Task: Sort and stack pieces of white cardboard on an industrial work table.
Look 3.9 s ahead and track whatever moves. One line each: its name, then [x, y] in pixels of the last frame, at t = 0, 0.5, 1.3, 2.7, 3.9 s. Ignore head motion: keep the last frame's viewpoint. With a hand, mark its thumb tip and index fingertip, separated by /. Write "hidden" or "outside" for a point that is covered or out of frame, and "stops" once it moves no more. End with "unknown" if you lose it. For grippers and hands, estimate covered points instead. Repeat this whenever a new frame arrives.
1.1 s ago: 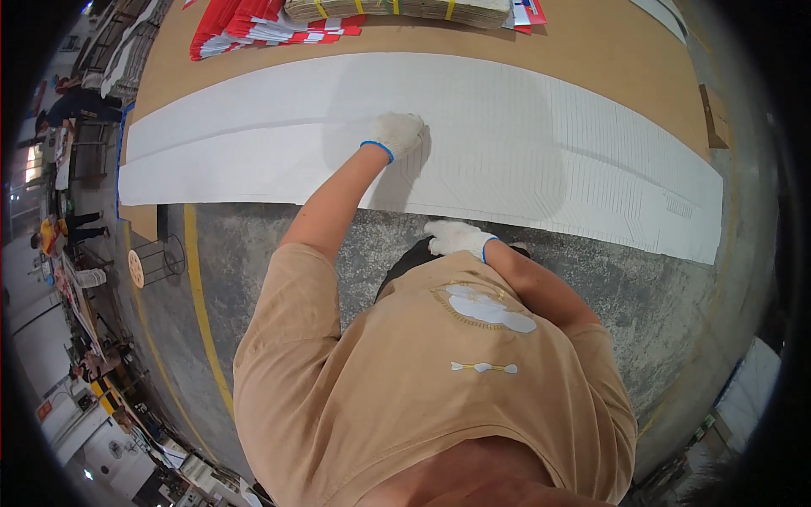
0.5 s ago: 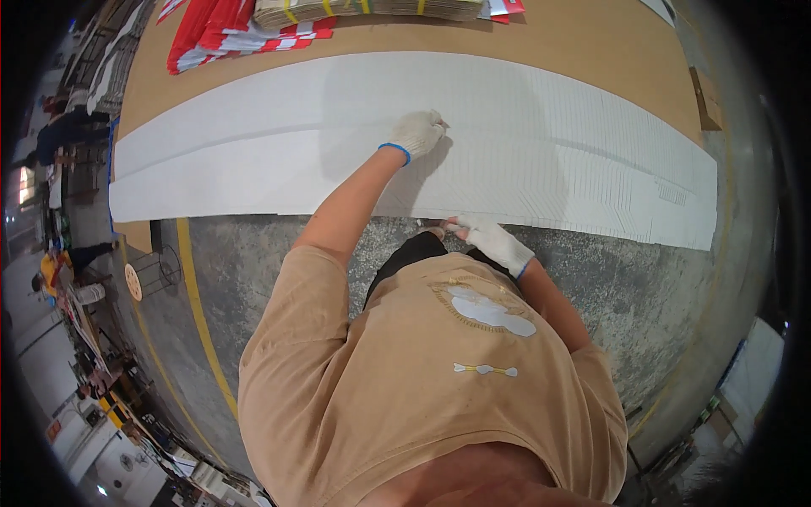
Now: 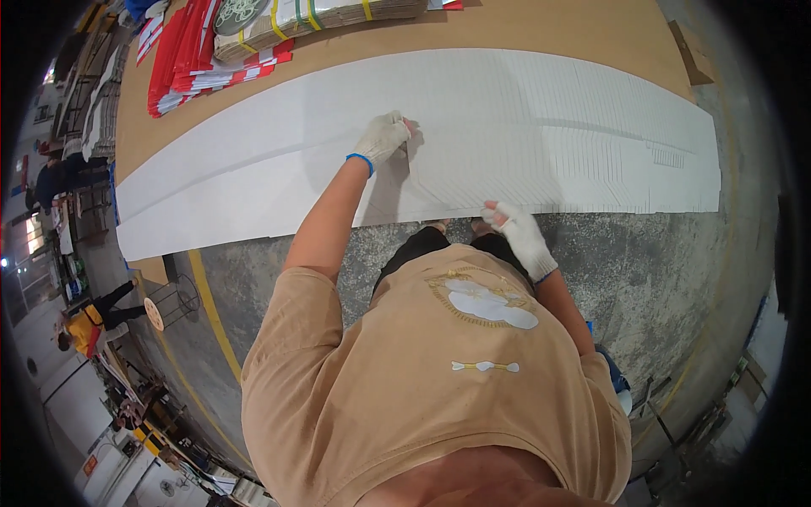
long white cardboard sheet: [428, 133] [427, 134] [374, 142] [349, 147] [303, 156]
left hand: [407, 131]/[413, 129] [419, 139]/[418, 137] [328, 146]/[330, 139] [277, 155]/[279, 147] [292, 154]/[295, 149]
right hand: [496, 213]/[489, 203] [537, 198]/[553, 175] [468, 237]/[469, 239] [408, 247]/[407, 238] [315, 257]/[319, 254]

